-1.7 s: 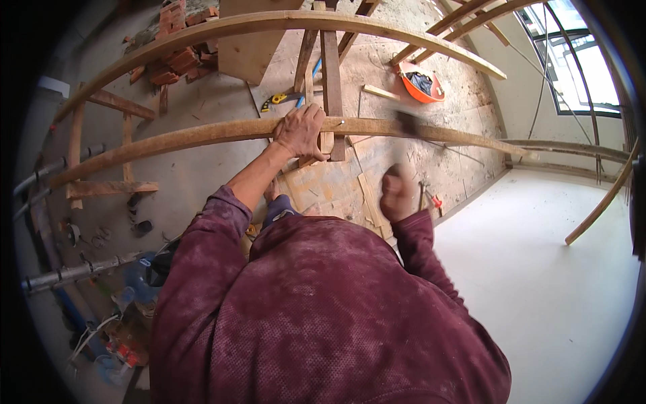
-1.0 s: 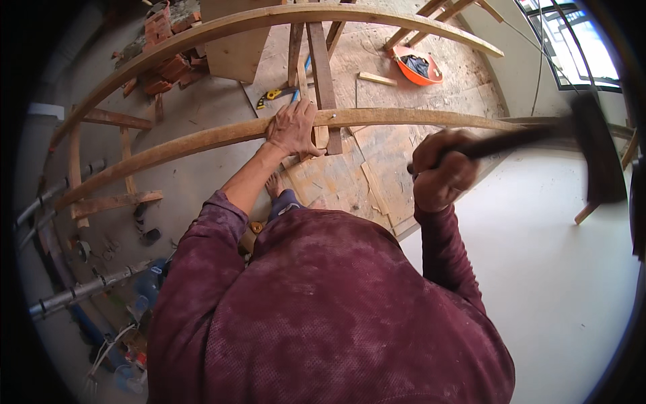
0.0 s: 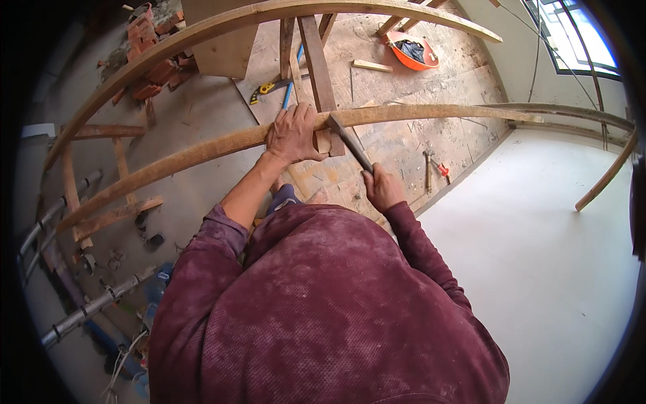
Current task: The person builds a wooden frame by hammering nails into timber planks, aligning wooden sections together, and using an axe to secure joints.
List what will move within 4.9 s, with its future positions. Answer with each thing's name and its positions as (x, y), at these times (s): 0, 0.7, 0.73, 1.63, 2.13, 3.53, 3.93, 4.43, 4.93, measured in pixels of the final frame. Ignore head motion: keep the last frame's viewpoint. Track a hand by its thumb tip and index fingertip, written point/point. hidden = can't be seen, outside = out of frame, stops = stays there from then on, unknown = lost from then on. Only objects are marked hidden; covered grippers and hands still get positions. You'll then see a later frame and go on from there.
axe with dark handle: (351, 143) (390, 98) (389, 94) (374, 24) (339, 34) (365, 43) (366, 65) (368, 41) (296, 68)
long brown timber plank: (298, 124) (298, 124) (298, 124) (298, 124) (298, 124) (298, 124) (298, 124) (195, 159) (199, 146)
long pale timber plank: (275, 9) (275, 9) (275, 9) (271, 18) (260, 35) (273, 35) (251, 17) stops
left hand: (324, 156)/(312, 120) (316, 126)/(310, 102) (310, 116)/(307, 99) outside (297, 1)/(291, 1) outside (228, 44)/(232, 50) (174, 140)/(170, 141) (183, 132)/(180, 132)
right hand: (367, 174)/(375, 175) (396, 140)/(394, 153) (398, 134)/(395, 149) (398, 52)/(398, 68) (349, 45)/(355, 55) (367, 50)/(362, 61) (367, 84)/(370, 87) (362, 73)/(368, 76) (296, 111)/(301, 111)

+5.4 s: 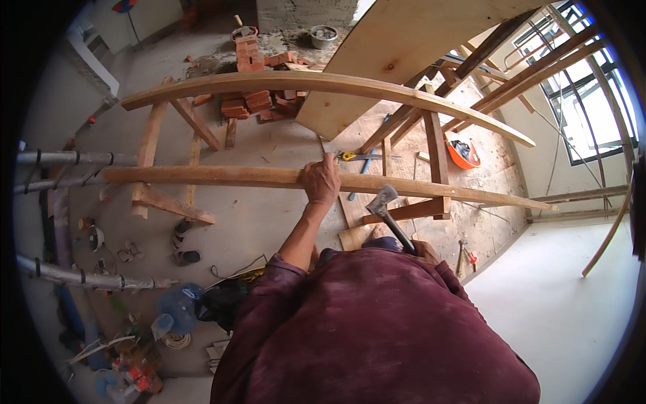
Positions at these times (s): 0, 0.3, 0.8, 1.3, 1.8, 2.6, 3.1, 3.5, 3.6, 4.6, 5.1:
axe with dark handle: (393, 222) (392, 220) (503, 158) (489, 141) (478, 118) (463, 113) (464, 103) (472, 108) (473, 110) (466, 113) (454, 125)
long brown timber plank: (348, 182) (348, 182) (432, 187) stops
long pale timber plank: (368, 88) (368, 88) (368, 88) (385, 106) (389, 115) (386, 114) (389, 118) (395, 116) (399, 116) (404, 111) (406, 108)
steel nail: (336, 155) (347, 144) (367, 126) (437, 89) (431, 97) hidden hidden (429, 95) (431, 96) (431, 102) (424, 88)
left hand: (336, 162)/(332, 159) (336, 161)/(334, 159) (370, 120)/(367, 122) (442, 89)/(438, 90) (436, 94)/(432, 97) (435, 97)/(431, 97) (431, 99)/(428, 101) (435, 93)/(430, 97) (439, 95)/(432, 97) (435, 98)/(432, 98) (429, 88)/(426, 89)
right hand: (399, 255)/(403, 252) (400, 254)/(403, 249) (498, 196)/(489, 186) (491, 167)/(485, 164) (486, 144)/(479, 144) (480, 122)/(471, 117) (482, 113)/(474, 108) (486, 131)/(480, 128) (484, 135)/(479, 129) (477, 138)/(476, 139) (474, 136)/(470, 128)

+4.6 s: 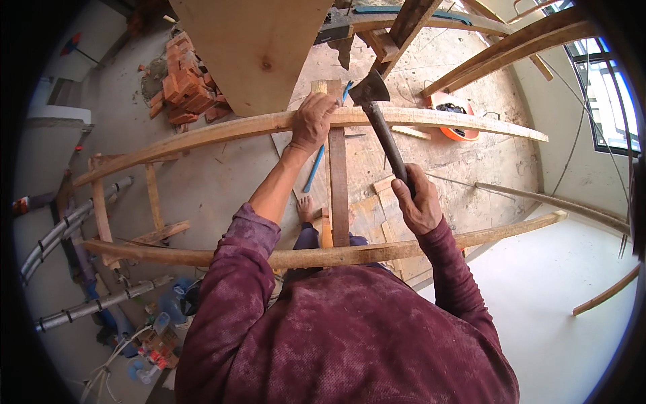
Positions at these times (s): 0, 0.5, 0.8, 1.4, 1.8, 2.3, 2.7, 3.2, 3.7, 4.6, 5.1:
axe with dark handle: (383, 128) (371, 142) (370, 139) (389, 119) (389, 116) (371, 122) (483, 122) (485, 144) (418, 119) (523, 164) (435, 118)
long pale timber plank: (308, 118) (307, 116) (305, 111) (308, 112) (305, 112) (303, 113) (287, 112) stops
steel nail: (336, 104) (319, 85) (317, 78) (341, 98) stops
left hand: (335, 102)/(333, 100) (320, 89)/(322, 87) (320, 85)/(322, 84) (341, 102)/(337, 101) (340, 104)/(338, 101) (341, 104)/(336, 103) (315, 124)/(315, 77) (313, 117)/(317, 75) stops
right hand: (393, 180)/(399, 174) (409, 158)/(404, 143) (404, 153)/(395, 138) (397, 170)/(400, 173) (389, 161)/(398, 159) (383, 162)/(394, 164) (417, 167)/(417, 158) (416, 164)/(411, 159) (397, 156)/(404, 149) (437, 162)/(426, 147) (398, 146)/(399, 148)

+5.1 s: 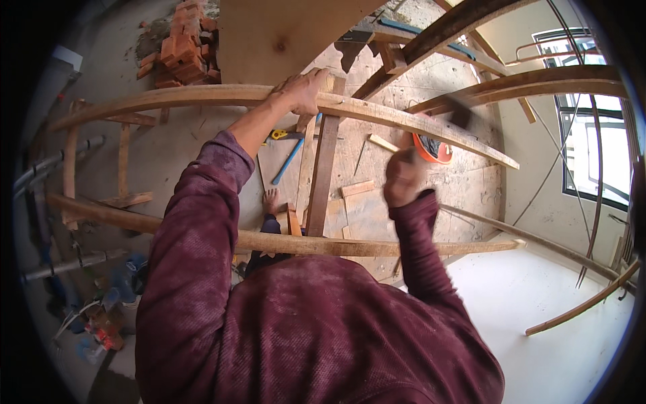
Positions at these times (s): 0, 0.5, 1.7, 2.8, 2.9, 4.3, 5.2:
axe with dark handle: (434, 131) (357, 129) (394, 128) (253, 301) (254, 293) (226, 259) (213, 279)
left hand: (312, 107)/(324, 71) (312, 108)/(324, 72) (311, 109)/(324, 73) (262, 325)/(262, 325) (258, 325)/(258, 324) (173, 289)/(170, 287) (174, 303)/(178, 304)
right hand: (397, 148)/(394, 151) (363, 153)/(371, 153) (375, 154)/(380, 159) (293, 321)/(291, 314) (288, 314)/(291, 308) (228, 277)/(235, 279) (228, 296)/(232, 290)

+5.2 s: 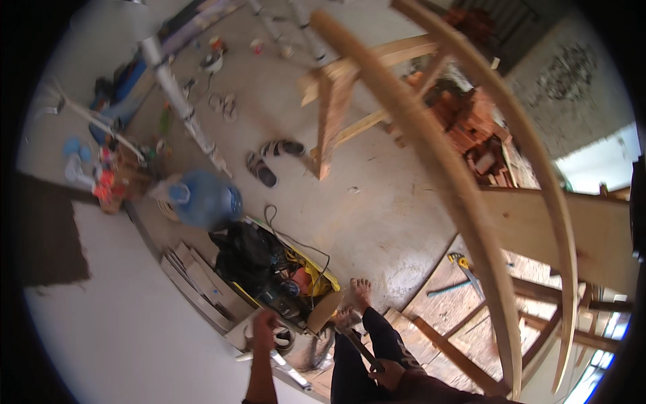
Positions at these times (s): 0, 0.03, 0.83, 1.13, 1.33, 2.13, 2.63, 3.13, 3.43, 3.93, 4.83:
axe with dark handle: (358, 344) (358, 347) (550, 385) (554, 383) (544, 378) (536, 374) (548, 362) (533, 376) (536, 370) (531, 378) (534, 378)
steel nail: hidden hidden (495, 389) (531, 359) (518, 360) (507, 369) (506, 374) stops
left hand: (268, 314)/(273, 319) (280, 323)/(286, 328) (495, 399)/(492, 395) (529, 370)/(524, 367) (520, 367)/(514, 364) (511, 373)/(504, 373) (511, 376)/(506, 376) (509, 376)/(504, 376) (490, 400)/(507, 371) (486, 394)/(506, 372) (485, 394)/(504, 373)
right hand: (368, 375)/(372, 371) (368, 380)/(372, 374) outside outside/(539, 400) outside/(533, 395) (537, 397)/(530, 396) (544, 391)/(535, 393) (538, 394)/(529, 397) (537, 396)/(527, 398) (534, 397)/(527, 400) (539, 396)/(533, 397)

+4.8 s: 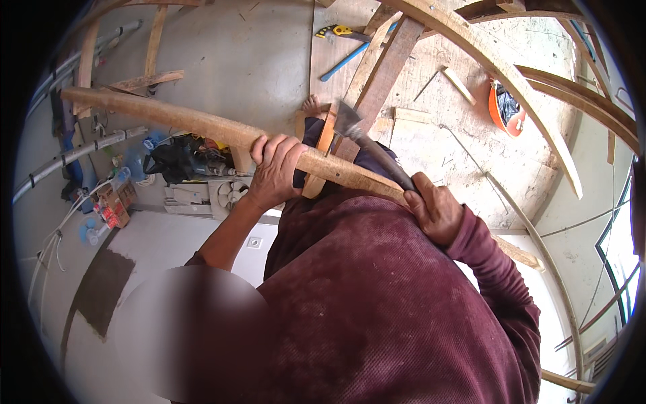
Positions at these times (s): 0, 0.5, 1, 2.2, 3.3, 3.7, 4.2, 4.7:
axe with dark handle: (371, 146) (375, 146) (415, 110) (372, 158) (604, 164) (573, 133) (613, 162) (599, 155)
right hand: (416, 192)/(421, 193) (412, 186)/(417, 191) (446, 177)/(439, 183) (411, 194)/(411, 185) (532, 178)/(503, 189) (526, 181)/(495, 192) (546, 171)/(516, 185) (516, 167)/(486, 168)

